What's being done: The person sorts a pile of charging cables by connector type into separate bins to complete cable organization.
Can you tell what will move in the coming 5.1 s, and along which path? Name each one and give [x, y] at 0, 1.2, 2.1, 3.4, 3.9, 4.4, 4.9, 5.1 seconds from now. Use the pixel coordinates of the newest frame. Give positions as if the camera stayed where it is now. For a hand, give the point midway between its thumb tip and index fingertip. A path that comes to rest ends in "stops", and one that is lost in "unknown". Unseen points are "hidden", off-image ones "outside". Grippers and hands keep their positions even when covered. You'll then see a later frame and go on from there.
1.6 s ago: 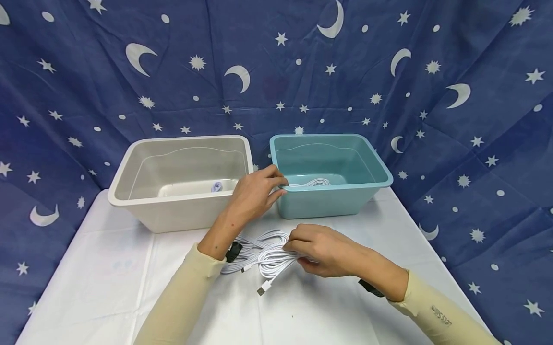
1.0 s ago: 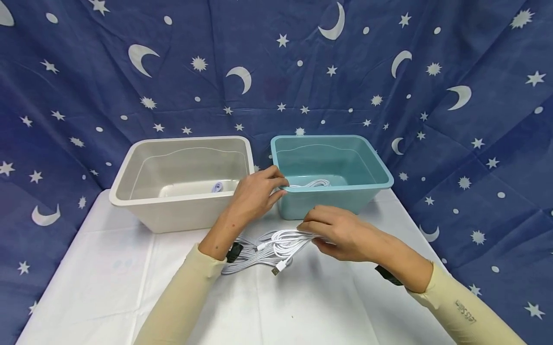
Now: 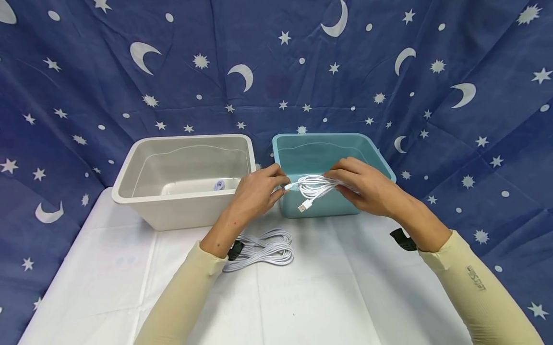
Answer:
right hand: [330, 182] [330, 166] [318, 188] [288, 226] [278, 237] [266, 251] [260, 256] [258, 256]

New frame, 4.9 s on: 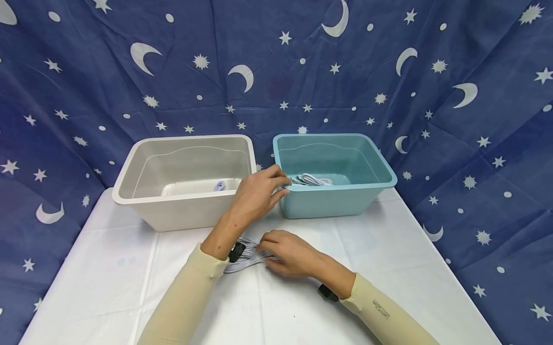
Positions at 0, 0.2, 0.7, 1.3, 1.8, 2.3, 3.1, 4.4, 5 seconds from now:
coiled white charging cable: [255, 257] [255, 257] [253, 257] [251, 257] [252, 258] [256, 263] [272, 261] [305, 220] [319, 186]
right hand: [261, 257] [259, 257] [256, 258] [257, 256] [261, 255] [269, 257] [285, 252] [320, 212] [334, 182]

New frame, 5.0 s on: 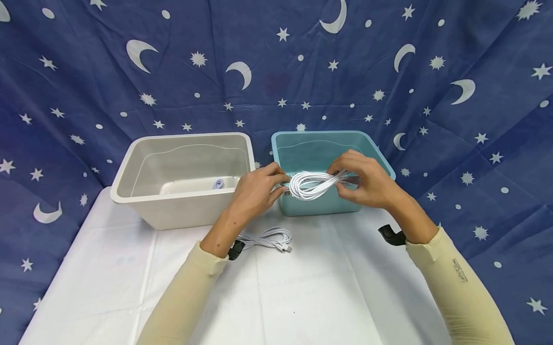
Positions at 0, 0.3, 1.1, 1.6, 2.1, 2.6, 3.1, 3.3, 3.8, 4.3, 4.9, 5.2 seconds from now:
coiled white charging cable: [318, 183] [323, 169] [322, 170] hidden hidden hidden hidden hidden hidden hidden hidden hidden
right hand: [332, 180] [338, 169] [335, 169] [333, 171] [328, 178] [322, 193] [304, 215] [296, 221] [270, 229] [258, 238] [256, 241] [255, 242]

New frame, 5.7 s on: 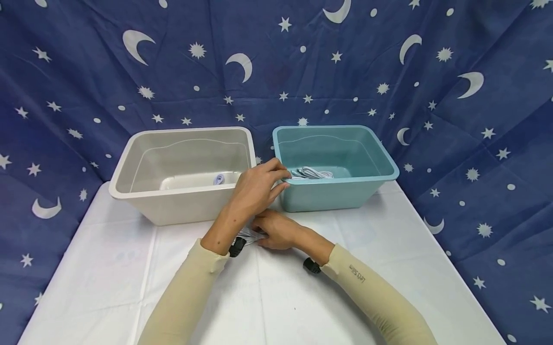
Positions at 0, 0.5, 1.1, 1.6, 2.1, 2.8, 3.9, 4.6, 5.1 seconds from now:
coiled white charging cable: [253, 235] [252, 238] [261, 240] [273, 242] [288, 237] [302, 206] [317, 163] [318, 166] [317, 175]
right hand: [256, 239] [262, 237] [275, 237] [288, 235] [302, 228] [318, 200] [330, 162] stops

